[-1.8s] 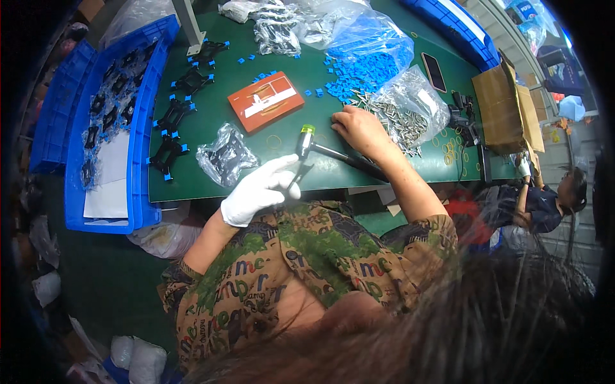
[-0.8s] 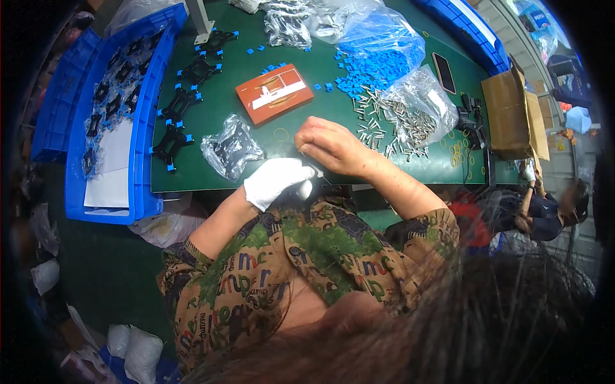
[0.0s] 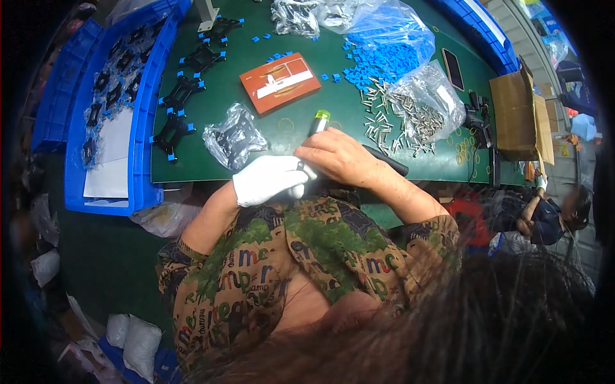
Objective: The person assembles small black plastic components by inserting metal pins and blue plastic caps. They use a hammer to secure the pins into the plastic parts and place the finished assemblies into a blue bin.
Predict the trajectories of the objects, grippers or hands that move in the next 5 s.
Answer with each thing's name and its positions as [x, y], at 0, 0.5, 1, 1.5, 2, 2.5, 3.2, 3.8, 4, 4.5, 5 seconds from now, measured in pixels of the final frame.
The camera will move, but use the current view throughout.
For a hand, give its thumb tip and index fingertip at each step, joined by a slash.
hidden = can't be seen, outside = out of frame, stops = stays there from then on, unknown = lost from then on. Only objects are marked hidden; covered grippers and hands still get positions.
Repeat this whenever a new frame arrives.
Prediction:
black X-shaped plastic bracket: [304, 186] [302, 197] [304, 192] [302, 186] [302, 188] [301, 186] [303, 189] [305, 199] [307, 200] [308, 202] [308, 207]
small blue plastic cap: [325, 77] [325, 77] [325, 77] [325, 77] [325, 77] [325, 77] [325, 77] [336, 107] [324, 159] [315, 181] [315, 187]
small metal pin: [302, 165] [306, 173] [310, 180] [310, 171] [310, 172] [310, 172] [312, 175] [314, 187] [314, 189] hidden hidden
left hand: [300, 175]/[308, 177] [302, 182]/[306, 190] [300, 182]/[306, 183] [304, 171]/[309, 178] [304, 172]/[310, 179] [302, 171]/[309, 179] [306, 173]/[311, 183] [309, 187]/[309, 196] [310, 189]/[309, 197] [315, 193]/[304, 203] [313, 196]/[304, 207]
right hand: [315, 164]/[300, 152] [307, 175]/[302, 166] [313, 167]/[309, 154] [331, 77]/[332, 70] [339, 100]/[334, 95] [336, 90]/[337, 85] [357, 95]/[356, 91] [339, 110]/[348, 107] [331, 161]/[332, 158] [324, 183]/[324, 179] [320, 190]/[329, 189]

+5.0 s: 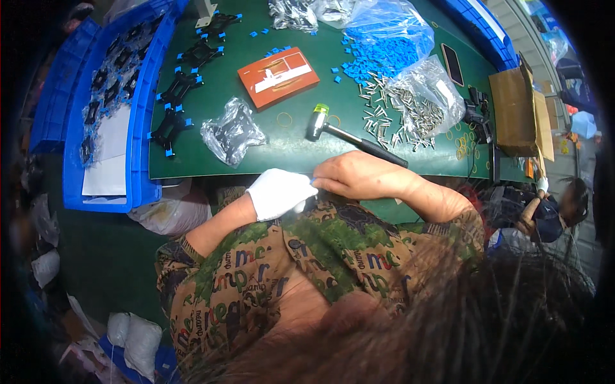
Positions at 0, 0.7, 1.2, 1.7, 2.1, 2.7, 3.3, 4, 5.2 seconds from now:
right hand: [318, 184]/[328, 184] [346, 130]/[350, 136] [327, 180]/[330, 179] [326, 182]/[327, 182] [322, 183]/[324, 182] [320, 185]/[324, 187] [326, 175]/[329, 177] [323, 185]/[326, 184] [318, 193]/[336, 200]

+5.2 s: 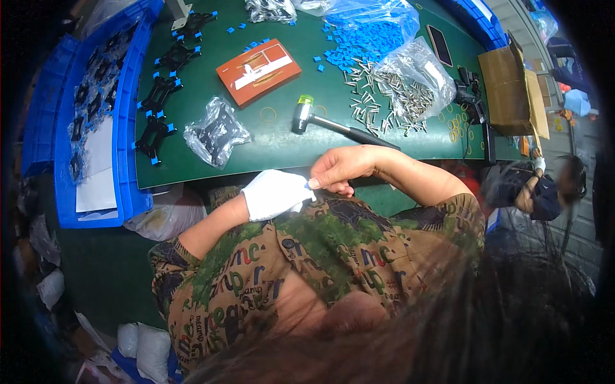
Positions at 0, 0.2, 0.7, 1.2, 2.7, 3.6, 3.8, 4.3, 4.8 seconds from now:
black X-shaped plastic bracket: [304, 202] [292, 193] [274, 150] [300, 159] [296, 157] [293, 168] [291, 179] [291, 181] [291, 187]
small blue plastic cap: [307, 184] [303, 179] [287, 176] [299, 185] [291, 179] [284, 192] [282, 204] stops
small metal pin: hidden hidden hidden hidden [296, 138] [284, 146] [285, 153] hidden hidden
left hand: [306, 193]/[306, 200] [298, 176]/[306, 192] [258, 172]/[275, 127] [285, 148]/[298, 145] [289, 147]/[292, 143] [284, 156]/[287, 163] [283, 161]/[296, 162] [285, 169]/[295, 168] [287, 179]/[296, 175]
right hand: [310, 187]/[329, 192] [308, 180]/[325, 189] [381, 109]/[380, 102] [354, 108]/[352, 101] [305, 147]/[302, 144] [294, 147]/[288, 138] [295, 152]/[283, 142] [295, 155]/[289, 147] [296, 156]/[292, 153]

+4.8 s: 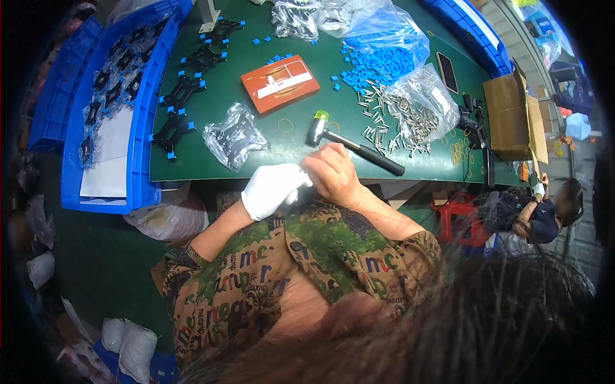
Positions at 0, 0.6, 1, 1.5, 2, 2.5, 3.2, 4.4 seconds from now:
black X-shaped plastic bracket: [301, 196] [292, 187] [300, 199] [306, 206] [307, 207] [309, 210] [293, 198] [301, 167]
small blue plastic cap: [336, 86] [336, 86] [337, 94] [319, 179] [318, 182] [315, 189] hidden hidden
small metal pin: hidden [303, 169] [308, 186] hidden hidden hidden hidden hidden
left hand: [298, 188]/[306, 185] [297, 172]/[300, 177] [304, 190]/[299, 189] [309, 198]/[303, 196] [311, 195]/[304, 195] [312, 201]/[304, 200] [297, 186]/[296, 195] [303, 162]/[307, 151]
right hand: [308, 167]/[305, 164] [349, 89]/[339, 82] [341, 99]/[345, 95] [326, 183]/[327, 181] [325, 186]/[328, 183] [322, 195]/[324, 190] [328, 178]/[326, 172] [322, 164]/[321, 157]

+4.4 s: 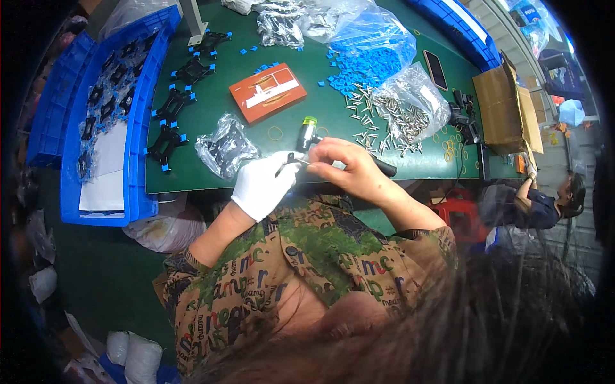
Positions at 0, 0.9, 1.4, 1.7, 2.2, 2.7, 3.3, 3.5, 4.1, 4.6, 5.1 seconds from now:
black X-shaped plastic bracket: [292, 173] [292, 177] [296, 194] [295, 197] [293, 208] [292, 190] [292, 192] [292, 193] [292, 198] [294, 201] [296, 208]
small blue plastic cap: [321, 84] [321, 84] [321, 84] [321, 84] [321, 84] [321, 84] [323, 104] [323, 104] [324, 108] [324, 107] [303, 171]
small metal pin: [303, 161] [289, 162] [288, 175] [288, 178] [291, 175] [294, 172] [293, 173] [294, 174] [294, 180] [297, 185] [300, 190]
left hand: [294, 168]/[298, 157] [289, 170]/[289, 157] [288, 184]/[295, 186] [286, 185]/[294, 188] [289, 196]/[296, 200] [287, 182]/[296, 181] [289, 186]/[295, 182] [288, 190]/[295, 183] [290, 186]/[294, 190] [294, 190]/[291, 197] [298, 192]/[293, 201]
right hand: [312, 169]/[311, 163] [292, 166]/[299, 154] [298, 171]/[289, 163] [299, 175]/[289, 165] [298, 182]/[288, 176] [335, 87]/[333, 80] [336, 104]/[329, 96] [337, 96]/[339, 92] [328, 101]/[329, 97] [323, 109]/[331, 107] [312, 177]/[317, 173]

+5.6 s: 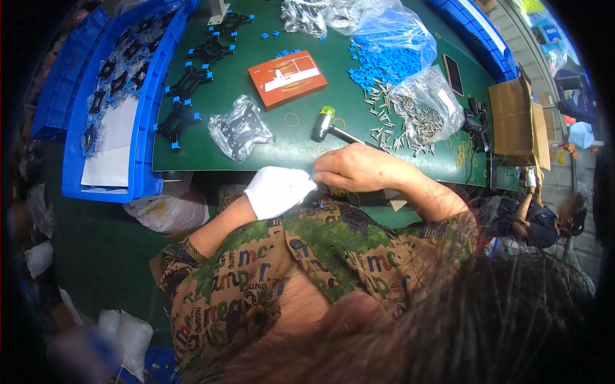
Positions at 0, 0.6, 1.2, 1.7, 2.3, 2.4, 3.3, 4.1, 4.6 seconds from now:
black X-shaped plastic bracket: [308, 197] [306, 194] [274, 71] [295, 67] [295, 66] [293, 64] [294, 65] [296, 66] [212, 40]
mallet with yellow-green tip: [348, 137] [348, 137] [348, 139] [369, 95] [347, 72] [364, 56] [367, 91] [363, 48] [343, 122]
left hand: [311, 188]/[302, 194] [304, 198]/[309, 193] [271, 72]/[278, 61] [294, 70]/[292, 69] [291, 72]/[290, 70] [292, 69]/[290, 68] [293, 60]/[283, 61] [295, 72]/[279, 68] [213, 42]/[204, 29]
right hand: [320, 180]/[322, 176] [310, 184]/[323, 190] [350, 145]/[353, 134] [357, 107]/[356, 104] [349, 81]/[347, 63] [363, 70]/[362, 51] [366, 101]/[366, 85] [362, 62]/[363, 43] [342, 132]/[343, 117]

